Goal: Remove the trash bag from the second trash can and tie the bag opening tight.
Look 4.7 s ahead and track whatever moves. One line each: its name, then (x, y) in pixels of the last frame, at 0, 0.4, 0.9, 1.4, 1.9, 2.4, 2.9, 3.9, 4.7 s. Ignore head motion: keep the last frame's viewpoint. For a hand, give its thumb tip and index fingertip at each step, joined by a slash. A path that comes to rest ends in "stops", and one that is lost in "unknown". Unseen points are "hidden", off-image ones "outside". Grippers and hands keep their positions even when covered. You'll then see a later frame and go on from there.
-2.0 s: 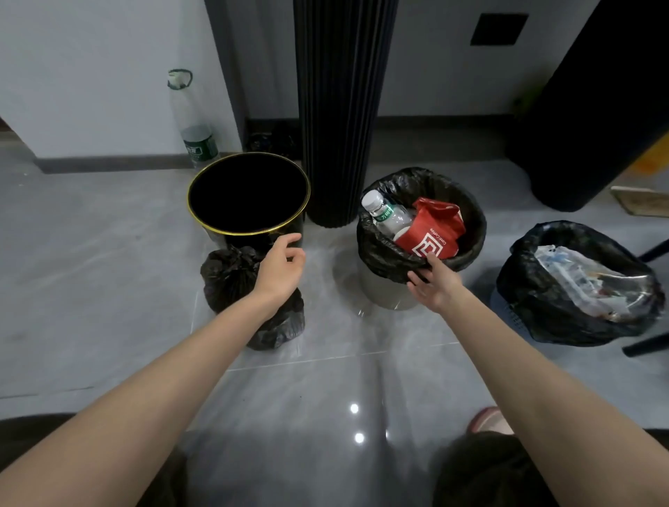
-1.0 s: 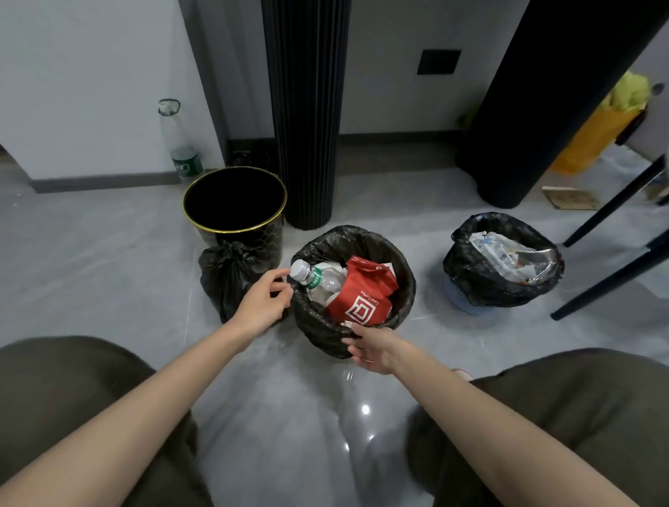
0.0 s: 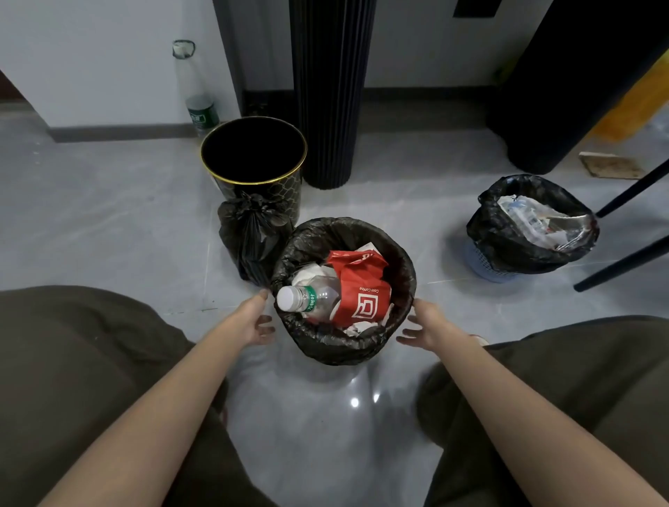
beige plastic trash can: (343, 308) (343, 308) (343, 308) (343, 308) (343, 308) (343, 308) (343, 308) (343, 308) (320, 252)
black trash bag with rubbish: (344, 291) (345, 286) (344, 287) (342, 279) (339, 279) (337, 272) (341, 271) (344, 296) (343, 308)
left hand: (268, 289)/(271, 301) (284, 300)/(286, 305) (271, 297)/(272, 297) (269, 235)/(256, 241) (287, 231)/(269, 250) (282, 208)/(286, 203) (271, 226)/(258, 218) (347, 290)/(334, 251) (288, 291)/(285, 288)
right hand: (401, 299)/(401, 307) (400, 313)/(394, 309) (411, 301)/(418, 302) (442, 261)/(448, 255) (391, 230)/(404, 227) (396, 207)/(390, 210) (405, 246)/(423, 248) (349, 268)/(368, 274) (338, 279)/(369, 274)

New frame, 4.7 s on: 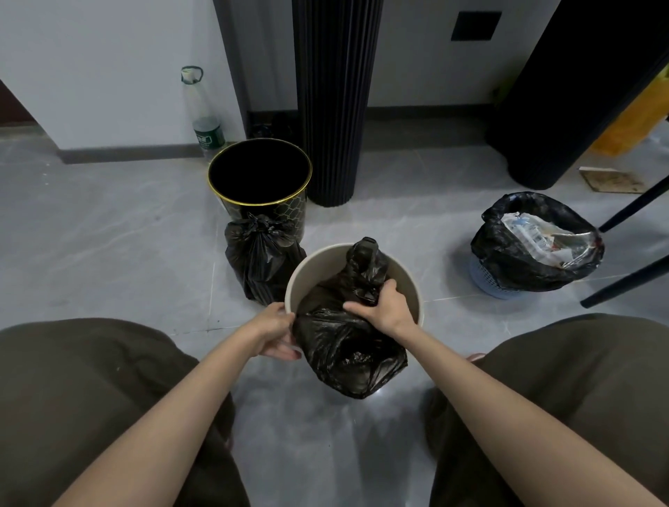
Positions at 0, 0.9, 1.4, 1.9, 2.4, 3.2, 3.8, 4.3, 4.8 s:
beige plastic trash can: (329, 277) (332, 238) (321, 246) (365, 207) (362, 216) stops
black trash bag with rubbish: (350, 329) (394, 274) (431, 234) (471, 263) (428, 296) (346, 379) (329, 348) (337, 358) (335, 362)
left hand: (296, 314)/(292, 309) (318, 274)/(320, 261) (317, 269)/(319, 261) (347, 228)/(342, 220) (342, 225)/(342, 230) (299, 317)/(291, 281) (242, 277)/(245, 273) (315, 303)/(291, 282) (292, 278)/(292, 294)
right hand: (345, 301)/(376, 294) (417, 198)/(406, 196) (487, 151)/(475, 130) (505, 165)/(495, 154) (428, 216)/(427, 223) (332, 328)/(321, 324) (345, 307)/(340, 307) (330, 311)/(318, 310) (313, 337)/(323, 303)

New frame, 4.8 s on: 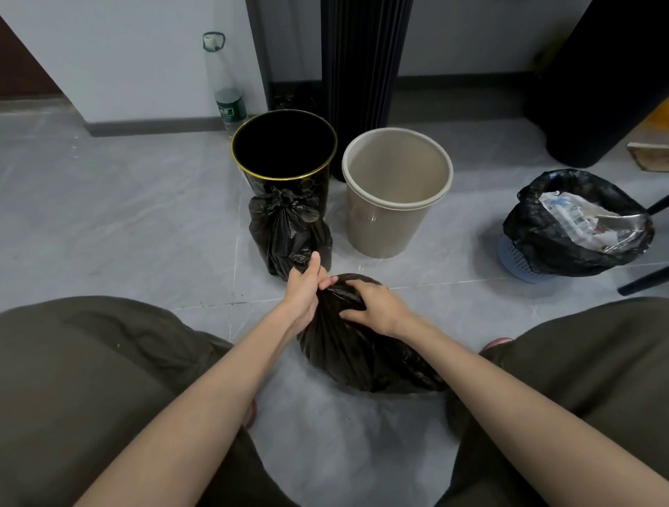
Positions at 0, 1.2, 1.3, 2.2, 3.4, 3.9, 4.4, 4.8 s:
black trash bag with rubbish: (361, 340) (336, 358) (336, 355) (350, 354) (346, 357) (348, 354) (344, 337) (339, 338)
left hand: (318, 254)/(319, 271) (285, 258)/(295, 251) (284, 260)/(293, 257) (306, 312)/(316, 280) (325, 275)/(336, 282) (326, 276)/(345, 288) (310, 261)/(311, 281) (349, 291)/(349, 270)
right hand: (339, 314)/(348, 281) (300, 321)/(302, 295) (299, 318)/(305, 318) (337, 314)/(344, 323) (330, 318)/(338, 329) (333, 310)/(336, 315) (371, 352)/(394, 294) (397, 310)/(389, 310)

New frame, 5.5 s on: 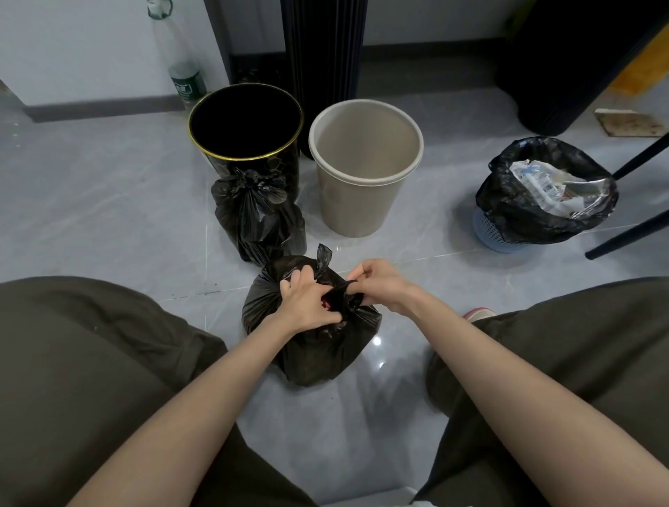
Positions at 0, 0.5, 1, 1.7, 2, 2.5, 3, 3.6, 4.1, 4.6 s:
black trash bag with rubbish: (314, 329) (312, 325) (308, 324) (312, 326) (313, 324) (310, 323) (313, 316) (315, 316) (326, 317) (319, 310)
left hand: (341, 313)/(335, 304) (334, 292)/(328, 303) (336, 293)/(333, 297) (337, 293)/(333, 288) (331, 288)/(330, 285) (332, 289)/(330, 287) (329, 272)/(329, 268) (340, 273)/(328, 260) (372, 287)/(349, 272) (332, 285)/(328, 290)
right hand: (347, 290)/(348, 282) (359, 291)/(338, 268) (363, 292)/(367, 305) (361, 303)/(373, 305) (363, 296)/(370, 287) (348, 278)/(341, 284) (345, 294)/(348, 270) (344, 256)/(352, 262) (336, 254)/(341, 257) (385, 251)/(389, 255)

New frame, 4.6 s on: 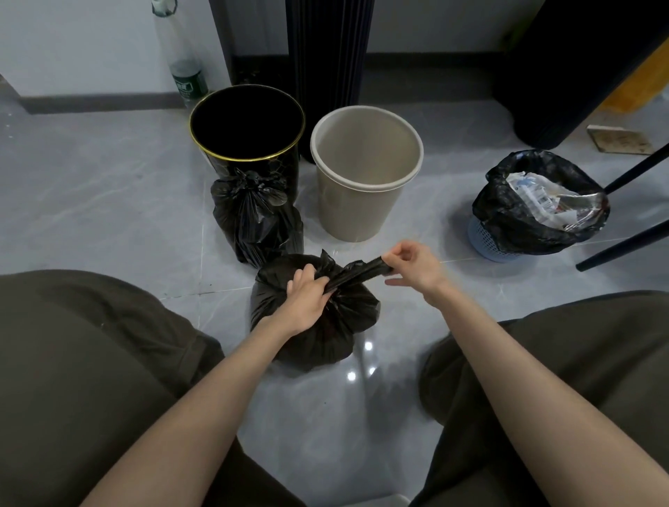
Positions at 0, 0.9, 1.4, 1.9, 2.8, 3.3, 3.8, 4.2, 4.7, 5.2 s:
black trash bag with rubbish: (317, 314) (309, 316) (306, 318) (305, 316) (301, 317) (306, 318) (304, 318) (303, 318) (302, 317) (327, 330)
left hand: (330, 289)/(326, 294) (337, 288)/(330, 295) (321, 293)/(320, 303) (328, 289)/(329, 291) (330, 296)/(333, 290) (330, 295)/(332, 294) (332, 288)/(329, 306) (330, 287)/(329, 304) (318, 287)/(331, 285) (303, 273)/(318, 268)
right hand: (385, 257)/(388, 261) (345, 273)/(336, 279) (366, 299)/(349, 270) (348, 289)/(339, 291) (336, 280)/(351, 295) (348, 270)/(349, 283) (351, 271)/(348, 265) (338, 293)/(331, 292) (346, 268)/(333, 273) (343, 275)/(341, 293)

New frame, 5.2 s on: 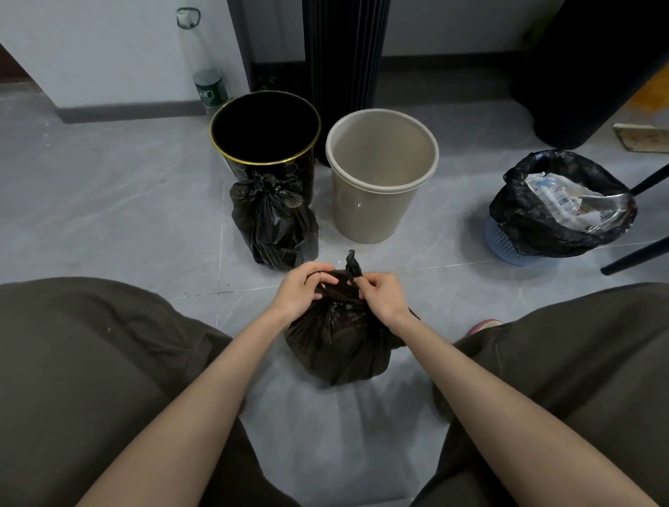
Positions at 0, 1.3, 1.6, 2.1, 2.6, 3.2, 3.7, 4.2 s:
left hand: (317, 273)/(333, 268) (349, 283)/(350, 264) (342, 284)/(345, 282) (343, 292)/(344, 288) (348, 310)/(349, 302) (348, 320)/(351, 313) (340, 306)/(358, 277) (357, 308)/(351, 317)
right hand: (357, 276)/(355, 293) (347, 284)/(337, 294) (353, 284)/(341, 293) (357, 285)/(355, 286) (351, 301)/(354, 296) (357, 309)/(359, 295) (365, 315)/(368, 290) (374, 297)/(368, 285)

